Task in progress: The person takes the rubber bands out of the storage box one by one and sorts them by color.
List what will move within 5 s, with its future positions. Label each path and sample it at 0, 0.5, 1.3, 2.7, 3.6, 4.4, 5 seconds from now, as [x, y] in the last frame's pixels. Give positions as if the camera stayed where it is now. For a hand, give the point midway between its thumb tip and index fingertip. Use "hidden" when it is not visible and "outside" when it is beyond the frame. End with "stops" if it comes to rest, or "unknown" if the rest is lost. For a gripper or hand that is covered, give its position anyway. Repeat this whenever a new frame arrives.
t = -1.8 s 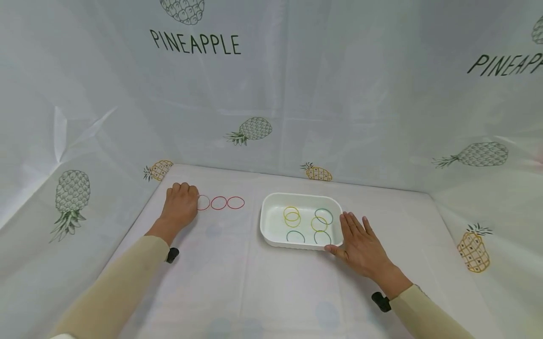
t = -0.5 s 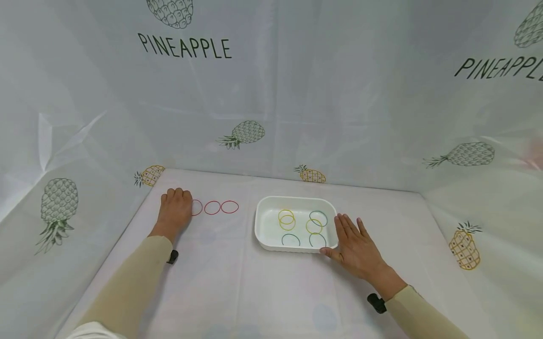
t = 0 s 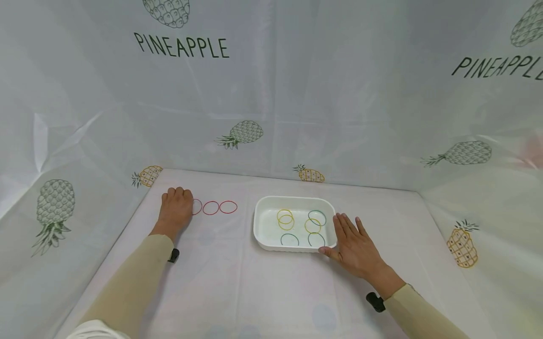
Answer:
green rubber band: [289, 241] [289, 241] [289, 241] [290, 241] [283, 229] [283, 228] [281, 220]
left hand: [184, 202] [199, 195] [286, 223] [291, 230] [283, 216] [285, 216] [277, 212]

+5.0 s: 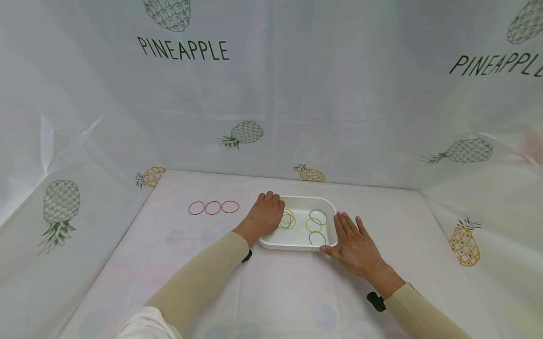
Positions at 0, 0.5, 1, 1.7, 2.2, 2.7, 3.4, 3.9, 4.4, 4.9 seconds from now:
green rubber band: [283, 219] [276, 214] [261, 205] [228, 214] [231, 222] stops
left hand: [278, 211] [269, 206] [249, 203] [216, 217] [219, 225] [217, 224] [236, 213] [295, 228] [310, 234] [313, 234]

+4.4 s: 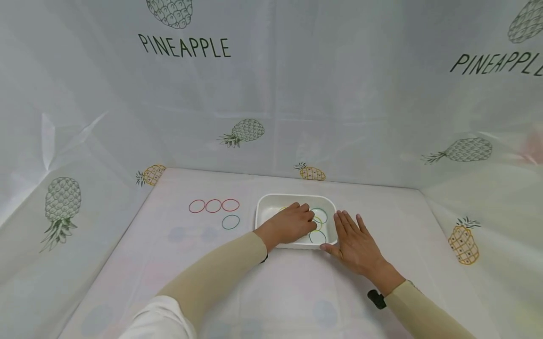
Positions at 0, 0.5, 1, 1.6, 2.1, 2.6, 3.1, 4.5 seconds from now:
green rubber band: [317, 237] [317, 237] [318, 238] [312, 238] [305, 235] [287, 227] [287, 227] [290, 214]
left hand: [310, 232] [314, 233] [317, 239] [309, 236] [298, 232] [287, 214] [290, 214] [284, 207]

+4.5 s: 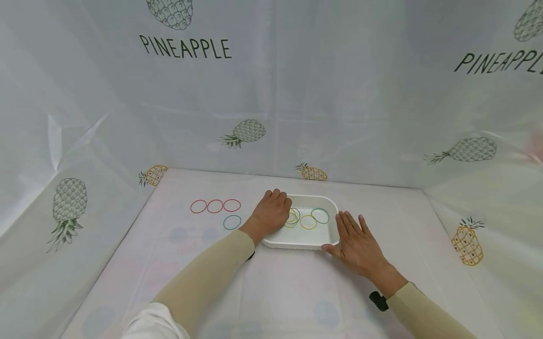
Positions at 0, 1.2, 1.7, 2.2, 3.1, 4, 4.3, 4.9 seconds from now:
green rubber band: [292, 216] [262, 203] [230, 202] [214, 214] [211, 222] stops
left hand: [285, 208] [250, 202] [217, 201] [202, 215] [198, 227] [219, 209] [246, 200] [309, 208]

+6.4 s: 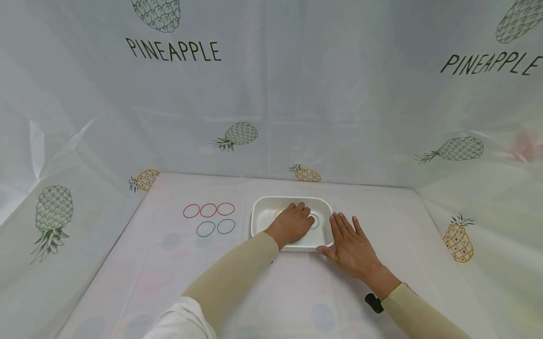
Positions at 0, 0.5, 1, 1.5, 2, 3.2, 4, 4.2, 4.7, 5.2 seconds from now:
green rubber band: [311, 221] [296, 232] [295, 233] [294, 234] [297, 230] [279, 216] [245, 211] [231, 214] [197, 223] [185, 228]
left hand: [311, 226] [295, 230] [298, 220] [301, 224] [297, 219] [269, 210] [230, 212] [218, 214] [182, 221] [168, 230]

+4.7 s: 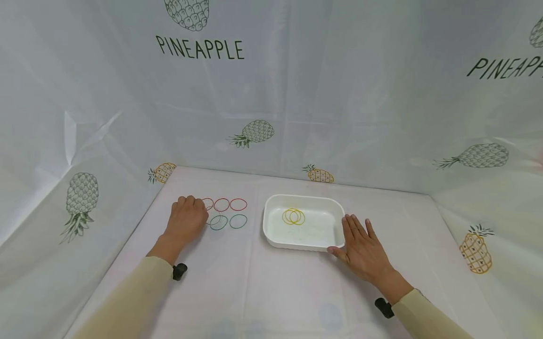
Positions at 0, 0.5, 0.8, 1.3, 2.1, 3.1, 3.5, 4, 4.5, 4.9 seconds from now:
green rubber band: [211, 217] [200, 221] stops
left hand: [197, 214] [183, 222] [183, 222] [203, 210] [290, 215] [299, 223] [295, 228] [295, 213] [297, 217] [297, 217]

